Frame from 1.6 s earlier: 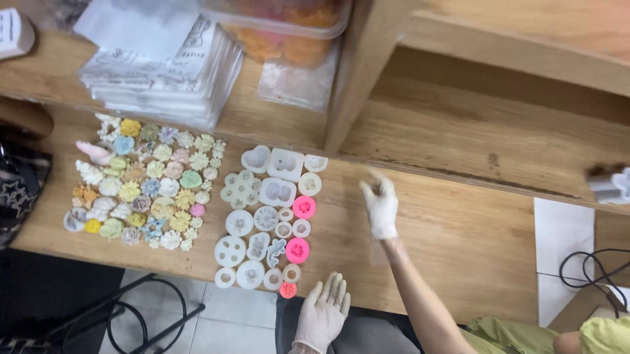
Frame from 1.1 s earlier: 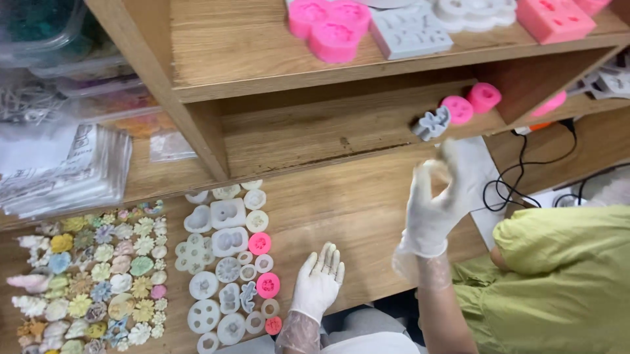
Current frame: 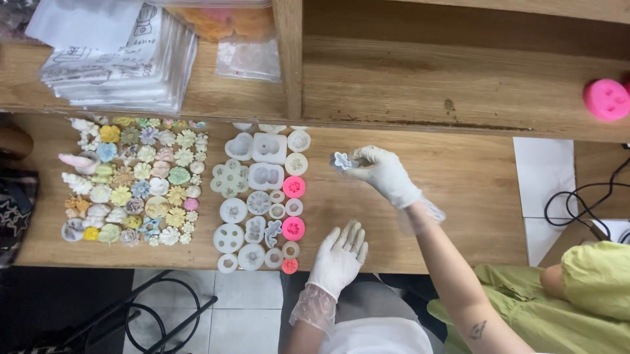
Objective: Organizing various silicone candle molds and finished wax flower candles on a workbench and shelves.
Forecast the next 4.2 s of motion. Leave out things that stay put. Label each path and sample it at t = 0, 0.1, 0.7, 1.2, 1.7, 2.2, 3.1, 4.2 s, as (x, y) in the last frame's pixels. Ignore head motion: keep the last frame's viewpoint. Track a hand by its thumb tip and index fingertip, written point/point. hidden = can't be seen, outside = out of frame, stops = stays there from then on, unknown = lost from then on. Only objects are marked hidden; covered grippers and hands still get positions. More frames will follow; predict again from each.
small grey leaf-shaped mold: (343, 161) (332, 148) hidden hidden hidden (326, 136) stops
small hot pink cup mold: outside outside outside outside outside outside outside (320, 140)
left hand: (337, 230)/(351, 223) (329, 230)/(343, 220) (301, 248)/(311, 234) (308, 250)/(320, 237) (323, 244)/(335, 234) (359, 240)/(374, 235) (333, 249)/(345, 242) (297, 296)/(307, 286)
right hand: (346, 175)/(349, 161) (331, 159)/(334, 147) (313, 127)/(317, 119) (314, 126)/(320, 117) (393, 208)/(395, 200) outside outside (311, 149)/(324, 129)

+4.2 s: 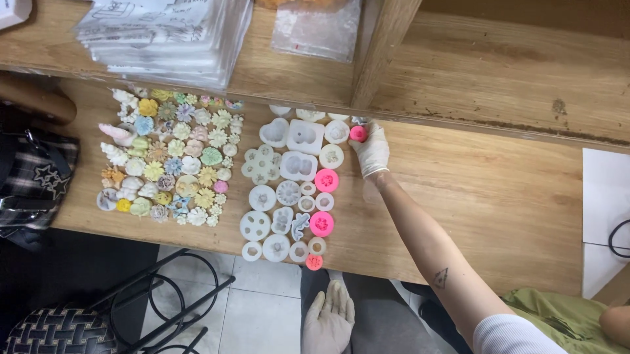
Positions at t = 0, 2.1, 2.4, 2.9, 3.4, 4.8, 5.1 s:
small hot pink cup mold: (358, 133) (359, 148) stops
small coral round mold: hidden hidden (537, 247) (369, 163) (357, 158) (353, 165) (353, 165)
hot pink disc mold: outside outside outside hidden hidden outside (462, 212)
left hand: (320, 293)/(331, 284) (343, 252)/(356, 251) (339, 256)/(353, 253) (326, 273)/(338, 267) (321, 271)/(332, 265) (348, 246)/(359, 239) (344, 255)/(356, 247)

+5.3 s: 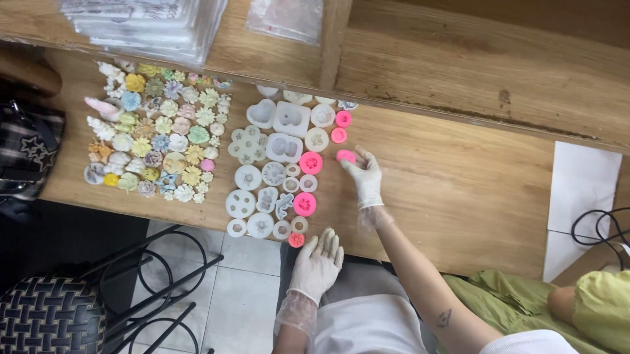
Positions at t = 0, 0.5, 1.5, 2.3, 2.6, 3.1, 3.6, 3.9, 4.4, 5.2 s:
hot pink disc mold: (345, 156) (332, 148) (333, 155) stops
pink three-lobed mold: outside outside outside outside outside hidden (354, 186) (337, 234) (331, 168) (329, 168)
left hand: (314, 239)/(325, 230) (309, 246)/(319, 238) (335, 216)/(347, 212) unknown
right hand: (345, 161)/(358, 148) (324, 156)/(342, 136) (453, 210)/(469, 200) unknown

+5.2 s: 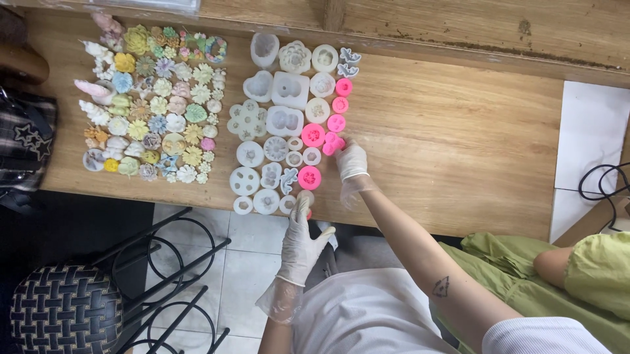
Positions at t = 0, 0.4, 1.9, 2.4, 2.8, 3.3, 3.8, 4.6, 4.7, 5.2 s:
large round white mold: hidden hidden (588, 260) (334, 179) stops
coral rectangular block mold: outside outside outside outside outside outside outside outside outside (333, 207)
left hand: (333, 230)/(306, 196) (337, 238)/(314, 205) (317, 236)/(303, 213) (317, 236)/(302, 214) (315, 244)/(299, 217) (324, 246)/(309, 220) (385, 225)/(382, 198) (388, 253)/(387, 233) (377, 249)/(372, 231) (332, 261)/(329, 246)
right hand: (336, 149)/(343, 139) (345, 159)/(359, 144) (509, 220)/(521, 115) (324, 198)/(341, 160) (322, 192)/(344, 157) (336, 192)/(359, 159) outside outside outside (330, 215)/(340, 209)

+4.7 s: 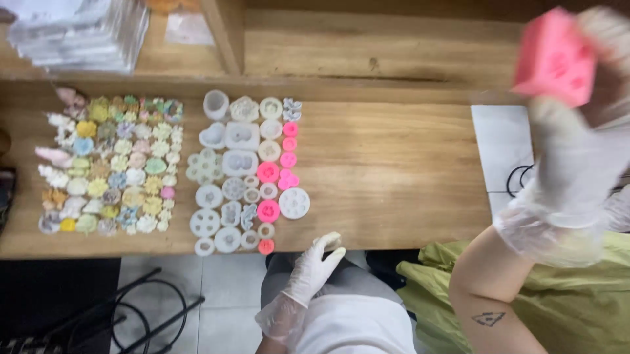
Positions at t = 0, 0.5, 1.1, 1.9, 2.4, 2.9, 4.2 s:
coral rectangular block mold: (556, 59) (302, 225) (314, 207) outside hidden hidden hidden
small white scalloped multi-cavity mold: hidden hidden hidden outside hidden hidden (289, 222)
left hand: (342, 254)/(336, 238) (305, 276)/(302, 264) (277, 285)/(276, 274) (328, 205)/(333, 174) (288, 229)/(293, 213) (253, 249)/(256, 238) (281, 242)/(294, 241)
right hand: (513, 95)/(557, 45) (298, 233)/(307, 226) (306, 216)/(318, 217) outside unknown

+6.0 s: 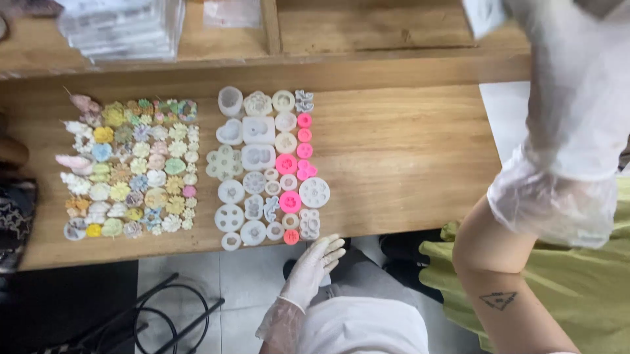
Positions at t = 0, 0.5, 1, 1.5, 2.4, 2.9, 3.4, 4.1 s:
left hand: (322, 240)/(336, 236) (320, 245)/(331, 246) (321, 244)/(333, 245) (321, 246)/(334, 247) (341, 228)/(353, 223) (320, 230)/(332, 226) (310, 248)/(319, 243) (302, 264)/(310, 261)

